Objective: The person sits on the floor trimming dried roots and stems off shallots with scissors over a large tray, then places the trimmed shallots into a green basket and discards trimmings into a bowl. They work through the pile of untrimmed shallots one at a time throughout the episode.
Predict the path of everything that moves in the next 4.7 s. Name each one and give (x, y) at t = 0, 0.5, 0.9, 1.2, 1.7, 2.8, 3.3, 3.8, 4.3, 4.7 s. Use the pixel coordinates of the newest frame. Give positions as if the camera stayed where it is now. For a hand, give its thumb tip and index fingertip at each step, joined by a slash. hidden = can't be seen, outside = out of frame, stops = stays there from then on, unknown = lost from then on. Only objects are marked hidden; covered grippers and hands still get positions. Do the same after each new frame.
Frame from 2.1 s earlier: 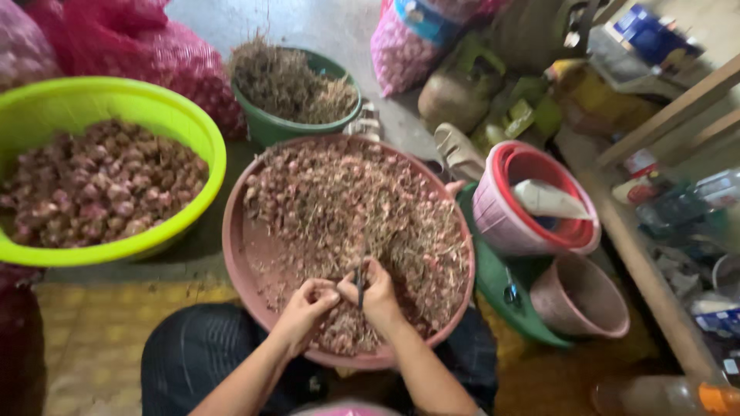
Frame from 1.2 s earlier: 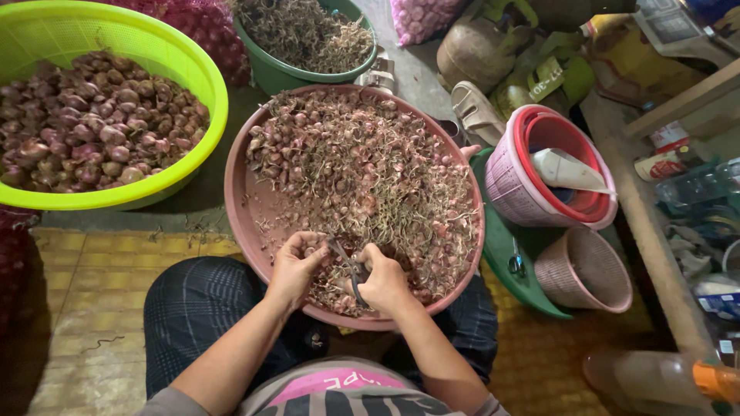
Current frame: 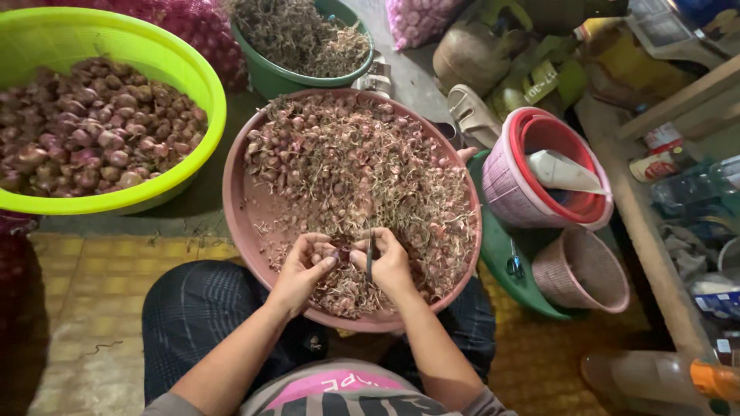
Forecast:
black-handled scissors: (370, 250) (336, 224) (240, 208) (257, 220) (284, 241) (307, 257) (320, 274) (319, 258) (323, 243) (335, 259)
handful of dried stems and roots: hidden hidden (373, 257) (369, 256) (365, 236) (375, 234) (407, 194) (396, 193) (382, 207) (389, 190)
left hand: (332, 259)/(329, 241) (331, 214)/(313, 173) (250, 195)/(262, 186) (267, 211)/(277, 204) (290, 230)/(301, 224) (317, 239)/(325, 224) (338, 259)/(337, 253) (333, 251)/(332, 218) (338, 246)/(333, 220) (344, 260)/(339, 261)
right hand: (354, 253)/(366, 234) (334, 238)/(351, 217) (384, 283)/(393, 254) (326, 300)/(344, 248) (363, 214)/(367, 210) (384, 201)/(368, 197) (403, 157)/(386, 144) (399, 161)/(385, 152) (380, 180)/(366, 174) (392, 157)/(376, 162)

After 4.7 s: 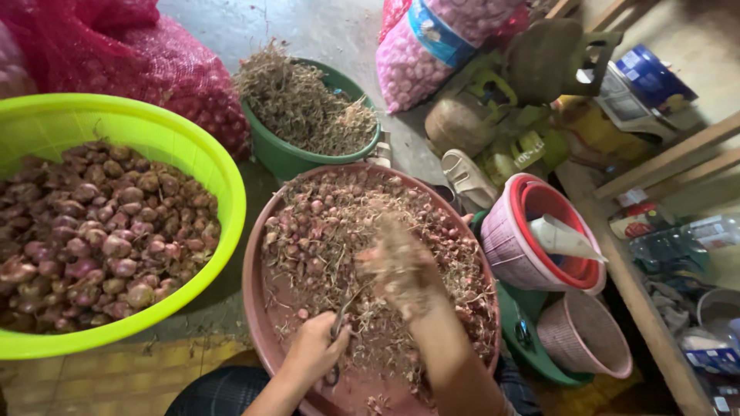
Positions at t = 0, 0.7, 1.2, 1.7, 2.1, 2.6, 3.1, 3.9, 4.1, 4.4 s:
black-handled scissors: (338, 329) (325, 338) (328, 321) (329, 317) (315, 321) (347, 306) (346, 318) (357, 322) (360, 317) (353, 323)
handful of dried stems and roots: (399, 260) (328, 132) hidden hidden hidden hidden hidden hidden hidden hidden
small purple shallot: hidden hidden hidden hidden hidden hidden (327, 306) (333, 322) (332, 325) (316, 300)
left hand: (347, 331)/(342, 331) (347, 330)/(350, 341) (337, 301)/(340, 290) (333, 293)/(322, 261) (296, 276)/(304, 268) (314, 310)/(310, 299) (332, 297)/(324, 290) (327, 317)/(334, 306) (333, 324)/(335, 309) (321, 297)/(323, 293)
right hand: (400, 226)/(383, 230) (341, 146)/(348, 136) (334, 335)/(333, 314) (340, 321)/(342, 299) (321, 345)/(319, 309) (350, 328)/(344, 294) (335, 322)/(344, 291) (345, 329)/(357, 303) (345, 321)/(354, 300) (344, 345)/(360, 311)

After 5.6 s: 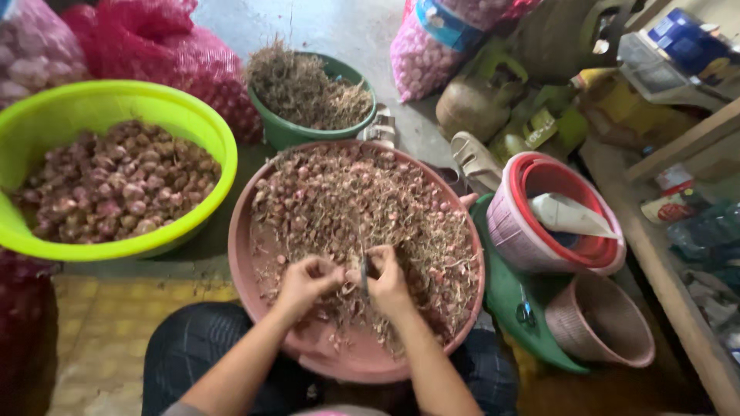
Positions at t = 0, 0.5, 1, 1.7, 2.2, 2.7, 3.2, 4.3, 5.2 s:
black-handled scissors: (363, 268) (361, 293) (368, 283) (350, 296) (350, 290) (356, 286) (356, 296) (358, 299) (365, 294)
small purple shallot: (341, 276) (329, 273) (289, 240) hidden hidden hidden hidden hidden hidden
small purple shallot: hidden hidden hidden (312, 261) (321, 269) (327, 268) (325, 266) (329, 279) hidden
left hand: (340, 275)/(336, 268) (336, 277)/(334, 271) (299, 240)/(297, 234) (315, 256)/(316, 246) (326, 263)/(327, 258) (326, 264)/(330, 256) (324, 261)/(328, 254) (333, 270)/(333, 268) (294, 251)/(298, 249)
right hand: (351, 276)/(368, 254) (352, 307)/(364, 287) (351, 289)/(364, 272) (336, 310)/(355, 287) (340, 303)/(357, 290) (343, 300)/(360, 288) (344, 312)/(358, 296) (343, 313)/(356, 295) (349, 299)/(361, 287)

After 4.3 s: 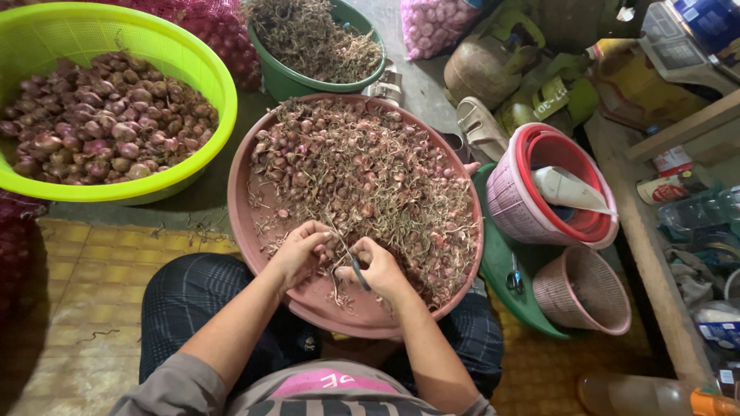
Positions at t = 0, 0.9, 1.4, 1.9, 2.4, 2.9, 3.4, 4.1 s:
black-handled scissors: (353, 260) (360, 256) (359, 253) (355, 234) (356, 231) (348, 253) (361, 243) (341, 250)
bright purple shallot: hidden hidden hidden (308, 210) (330, 237) (323, 233) (312, 221) (322, 240)
left hand: (329, 231)/(329, 229) (290, 209)/(294, 208) (296, 184)/(302, 169) (307, 204)/(309, 204) (337, 238)/(335, 237) (324, 237)/(321, 232) (311, 221)/(311, 210) (316, 225)/(318, 225)
right hand: (338, 273)/(351, 256) (344, 260)/(356, 249) (345, 261)/(357, 251) (333, 242)/(351, 221) (339, 227)/(353, 213) (337, 276)/(356, 249) (340, 255)/(359, 238) (328, 262)/(345, 253)

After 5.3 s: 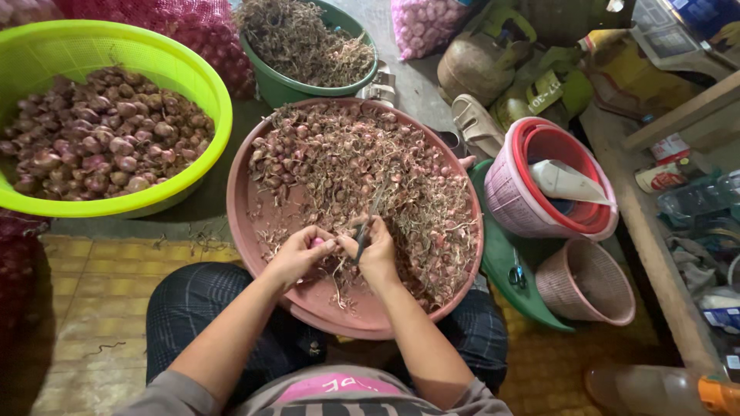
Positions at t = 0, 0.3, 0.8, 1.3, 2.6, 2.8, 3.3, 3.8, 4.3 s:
black-handled scissors: (364, 232) (355, 259) (367, 247) (369, 238) (375, 229) (372, 256) (375, 259) (362, 238) (353, 248)
bright purple shallot: (319, 243) (310, 232) (312, 232) (313, 223) (325, 241) (311, 237) (312, 239) hidden hidden
left hand: (333, 240)/(334, 239) (326, 231)/(322, 229) (324, 229)/(326, 226) (311, 219)/(316, 216) (338, 241)/(339, 239) (334, 235)/(335, 232) (332, 238)/(333, 231) (299, 200)/(302, 196) (319, 207)/(315, 203)
right hand: (341, 239)/(355, 221) (342, 276)/(361, 253) (343, 252)/(362, 236) (345, 241)/(359, 225) (354, 234)/(372, 218) (354, 273)/(375, 247) (357, 266)/(372, 253) (340, 235)/(356, 226) (334, 252)/(356, 235)

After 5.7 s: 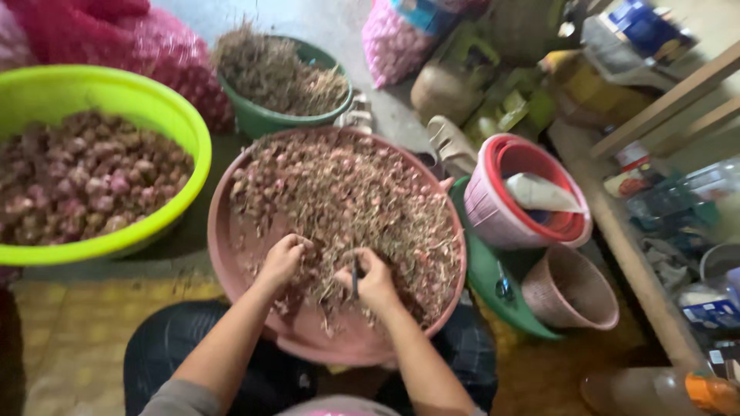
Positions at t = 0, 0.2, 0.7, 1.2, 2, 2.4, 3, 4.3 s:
black-handled scissors: (355, 273) (353, 270) (343, 265) (349, 267) (337, 283) (364, 271) (358, 282) (339, 290)
small purple shallot: hidden hidden (323, 264) (324, 274) (306, 262) (301, 247) hidden hidden
left hand: (313, 239)/(315, 236) (304, 248)/(316, 229) (329, 258)/(330, 262) (329, 271)/(329, 269) (308, 251)/(309, 259) (301, 256)/(310, 249) (279, 281)/(282, 271) (315, 265)/(314, 263)
right hand: (334, 272)/(343, 254) (331, 276)/(343, 259) (326, 264)/(335, 244) (330, 269)/(339, 248) (326, 295)/(341, 283) (344, 273)/(359, 262) (339, 285)/(352, 271) (325, 307)/(341, 284)

